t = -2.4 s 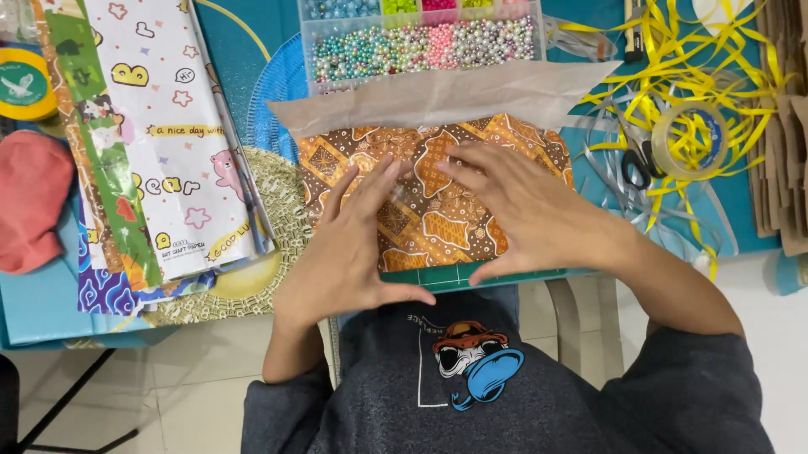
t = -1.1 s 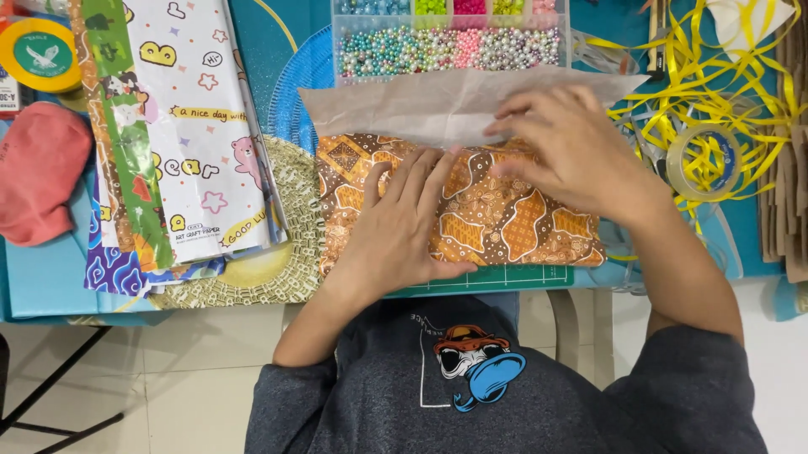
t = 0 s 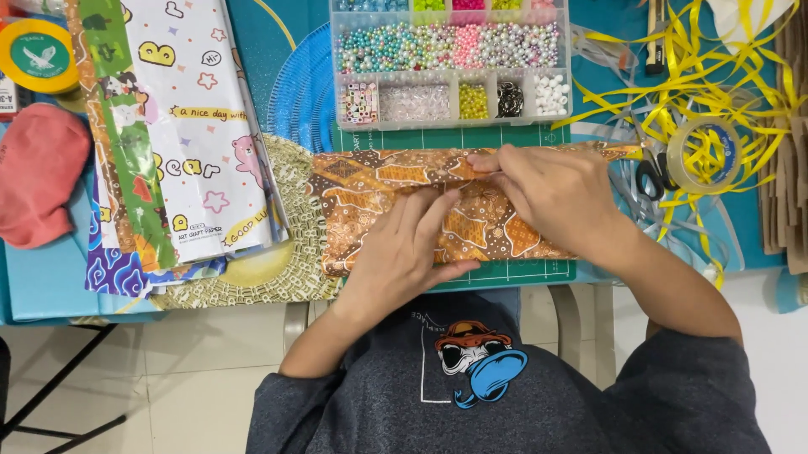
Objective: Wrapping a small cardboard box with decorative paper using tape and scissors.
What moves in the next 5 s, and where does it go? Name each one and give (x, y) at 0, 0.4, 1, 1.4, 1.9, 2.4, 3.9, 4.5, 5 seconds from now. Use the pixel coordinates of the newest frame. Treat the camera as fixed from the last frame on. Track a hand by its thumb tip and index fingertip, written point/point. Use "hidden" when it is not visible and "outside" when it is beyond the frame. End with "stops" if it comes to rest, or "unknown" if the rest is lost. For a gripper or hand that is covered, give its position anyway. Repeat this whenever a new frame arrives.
box wrapped in orange batik paper: (465, 208) (463, 204) (465, 203) (464, 204) (463, 204) (461, 203) (462, 202) (447, 209) (439, 206)
left hand: (480, 261)/(454, 187) (475, 254)/(470, 214) (475, 256)/(448, 195) (479, 258)/(481, 209) (477, 257)/(482, 215) (479, 266)/(444, 198) (336, 182)/(288, 154) (309, 189)/(279, 168) (526, 281)/(521, 201)
right hand: (487, 166)/(487, 171) (479, 202)/(470, 194) (495, 234)/(496, 210) (510, 215)/(501, 208) (472, 227)/(477, 224) (474, 210)/(483, 211) (622, 173)/(617, 146) (567, 180)/(595, 155) (559, 176)/(579, 168)

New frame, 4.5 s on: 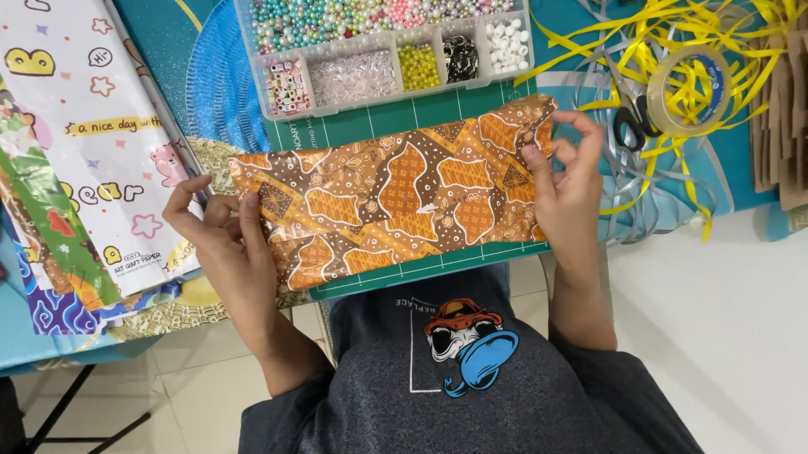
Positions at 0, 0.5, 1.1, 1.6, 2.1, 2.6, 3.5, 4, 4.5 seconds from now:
left hand: (244, 197)/(200, 182) (494, 271)/(478, 185) (509, 253)/(487, 191) (506, 259)/(496, 190) (503, 261)/(499, 185) (502, 263)/(499, 188) (504, 260)/(493, 194) stops
right hand: (533, 146)/(562, 114) (521, 146)/(544, 132) (490, 155)/(475, 101) (498, 123)/(498, 108) (558, 104)/(564, 89) (583, 79)/(586, 69) (519, 99)/(529, 93) (523, 111)/(529, 106) (491, 131)/(488, 105)

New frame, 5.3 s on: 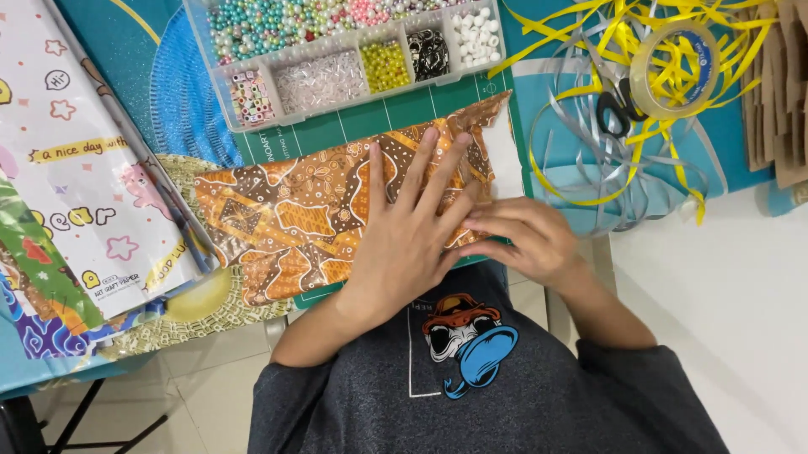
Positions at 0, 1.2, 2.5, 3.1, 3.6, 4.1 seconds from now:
left hand: (479, 251)/(476, 183) (473, 248)/(471, 197) (456, 229)/(462, 206) (480, 250)/(471, 168) (481, 227)/(459, 213) (481, 221)/(459, 218)
right hand: (466, 253)/(470, 221) (507, 239)/(523, 204) (517, 220)/(517, 224) (485, 198)/(471, 182) (476, 245)/(474, 214) (497, 234)/(515, 216)

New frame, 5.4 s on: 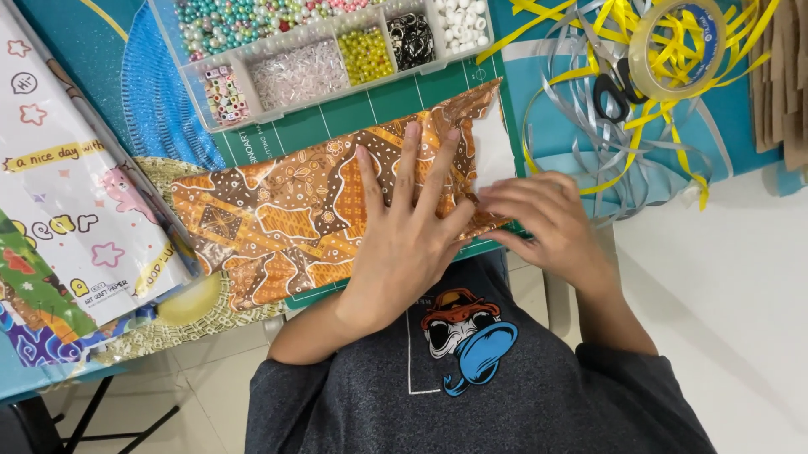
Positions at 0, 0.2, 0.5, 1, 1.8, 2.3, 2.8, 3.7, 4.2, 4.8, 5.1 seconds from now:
left hand: (479, 221)/(454, 210) (485, 222)/(463, 208) (476, 221)/(462, 222) (481, 224)/(463, 195) (478, 227)/(460, 182) (461, 218)/(451, 185) (464, 217)/(454, 187) (457, 215)/(447, 197) (465, 216)/(453, 171) (459, 217)/(458, 179) (449, 247)/(465, 185)
right hand: (482, 233)/(487, 214) (482, 221)/(489, 218) (479, 190)/(483, 194) (482, 186)/(483, 189) (464, 179)/(467, 179) (475, 190)/(482, 192) (462, 176)/(453, 171) (451, 159)/(472, 146) (479, 232)/(464, 220) (457, 224)/(461, 170) (449, 235)/(455, 210)

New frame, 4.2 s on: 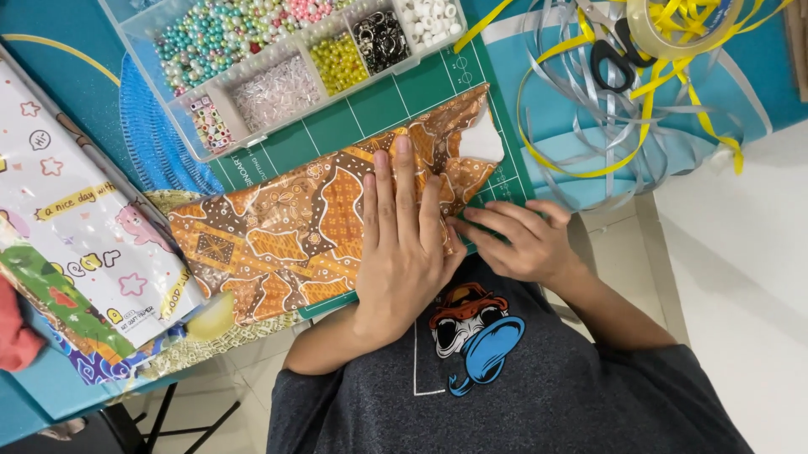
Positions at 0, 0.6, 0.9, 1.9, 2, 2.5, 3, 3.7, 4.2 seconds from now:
box wrapped in orange batik paper: (332, 223) (332, 219) (325, 211) (314, 206) stops
left hand: (449, 220)/(433, 174) (446, 221)/(440, 182) (442, 251)/(447, 188) (419, 256)/(427, 208) (419, 255)/(428, 207) (416, 248)/(428, 205) (416, 244)/(429, 205) (422, 246)/(426, 206) (422, 240)/(426, 205)
right hand: (472, 231)/(456, 220) (451, 225)/(446, 170) (443, 236)/(448, 211) (439, 218)/(451, 222) (441, 215)/(453, 220) (450, 231)/(468, 236) (447, 222)/(469, 235) (438, 212)/(451, 178) (451, 183)/(461, 164)

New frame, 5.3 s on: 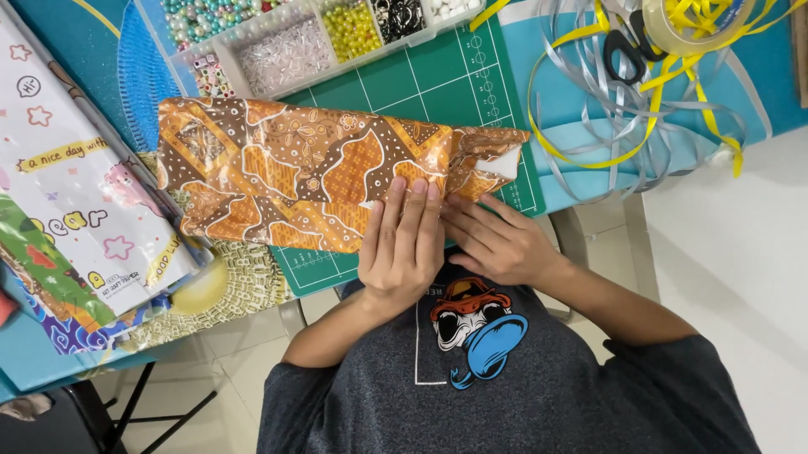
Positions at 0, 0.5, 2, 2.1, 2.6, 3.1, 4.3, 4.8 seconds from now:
left hand: (429, 212)/(437, 182) (424, 215)/(446, 177) (428, 220)/(454, 165) (431, 222)/(453, 173) (441, 218)/(439, 191) (434, 219)/(460, 191) (431, 236)/(443, 212) (440, 232)/(441, 219)
right hand: (442, 256)/(439, 221) (464, 237)/(463, 195) (481, 185)/(479, 188) (481, 188)/(475, 188) (464, 179)/(467, 187) (454, 205)/(449, 217) (477, 200)/(482, 175) (477, 189)/(483, 197)

